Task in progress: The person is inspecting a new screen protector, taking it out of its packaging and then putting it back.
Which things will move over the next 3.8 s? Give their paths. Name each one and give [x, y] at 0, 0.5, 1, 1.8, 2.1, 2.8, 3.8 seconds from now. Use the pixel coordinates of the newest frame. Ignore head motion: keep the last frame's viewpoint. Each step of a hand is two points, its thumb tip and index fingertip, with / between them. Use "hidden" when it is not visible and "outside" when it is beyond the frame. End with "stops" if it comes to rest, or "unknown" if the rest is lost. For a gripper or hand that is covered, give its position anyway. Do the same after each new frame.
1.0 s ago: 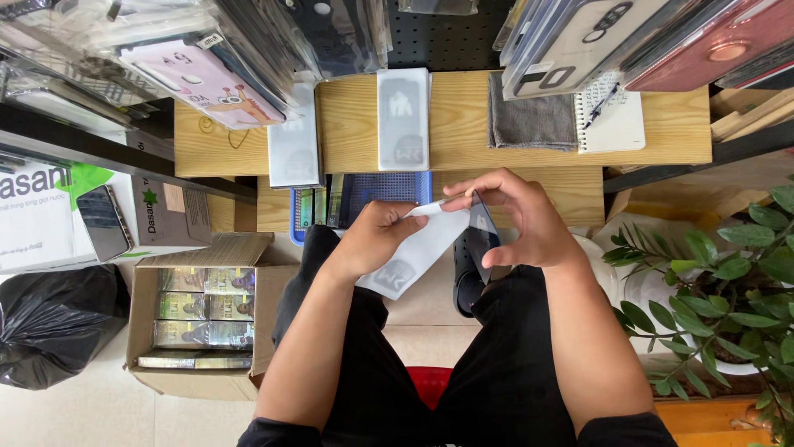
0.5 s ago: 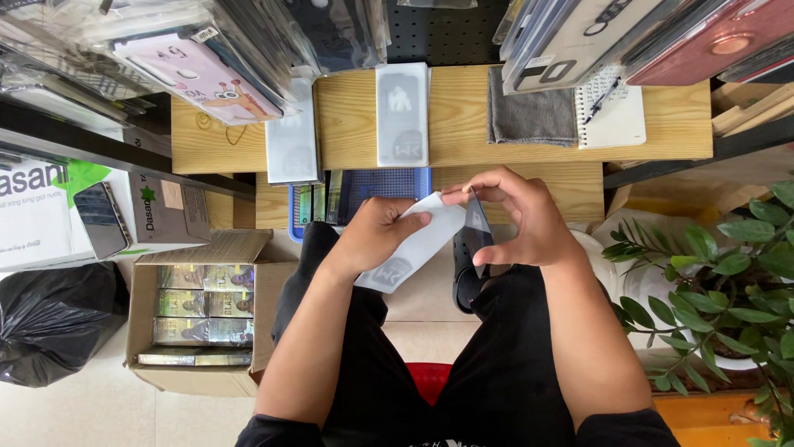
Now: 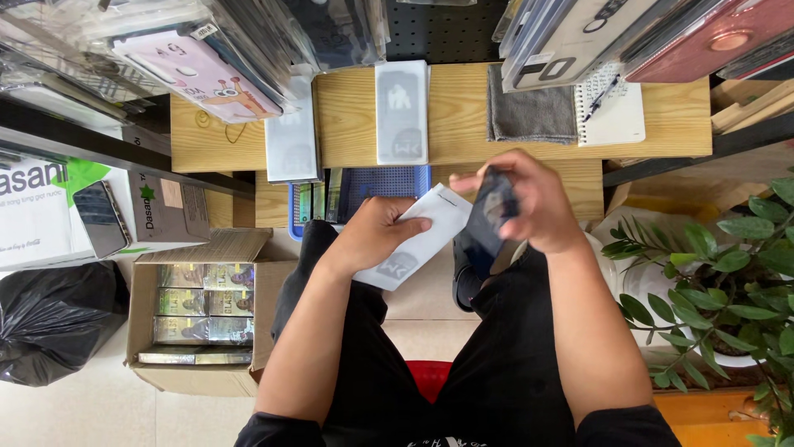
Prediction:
white translucent packaging sleeve: [416, 240] [430, 241] [440, 256] [439, 279] [453, 279] [460, 262] [441, 217]
black glass screen protector with gorilla print: [488, 221] [532, 209] [558, 203] [543, 199] [530, 191] [484, 195] hidden
left hand: [427, 225]/[415, 233] [432, 209]/[432, 215] [447, 227]/[447, 226] [459, 242]/[475, 230] [469, 244]/[472, 238] [446, 211]/[442, 211] [445, 204]/[434, 194]
right hand: [495, 240]/[477, 177] [605, 183]/[505, 155] [647, 175]/[532, 149] [624, 168]/[535, 121] [611, 163]/[542, 113] [541, 158]/[493, 135] [461, 191]/[459, 171]

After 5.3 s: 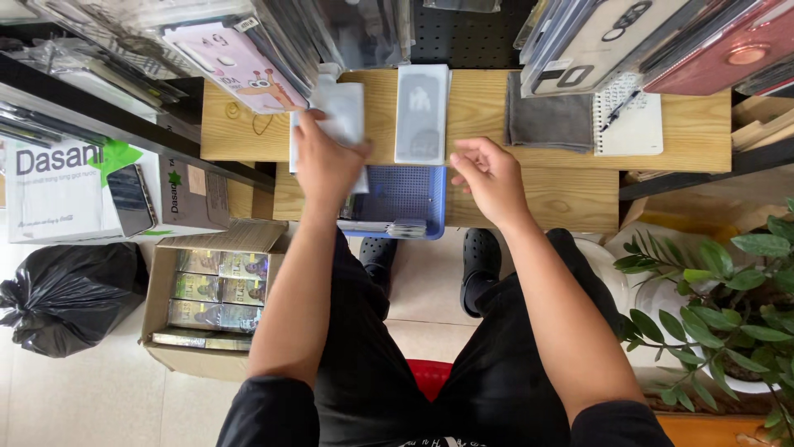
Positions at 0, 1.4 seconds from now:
white translucent packaging sleeve: [344, 128] [312, 129]
left hand: [369, 147]/[325, 122] [393, 139]/[359, 114]
right hand: [451, 157]/[454, 146] [445, 172]/[443, 165]

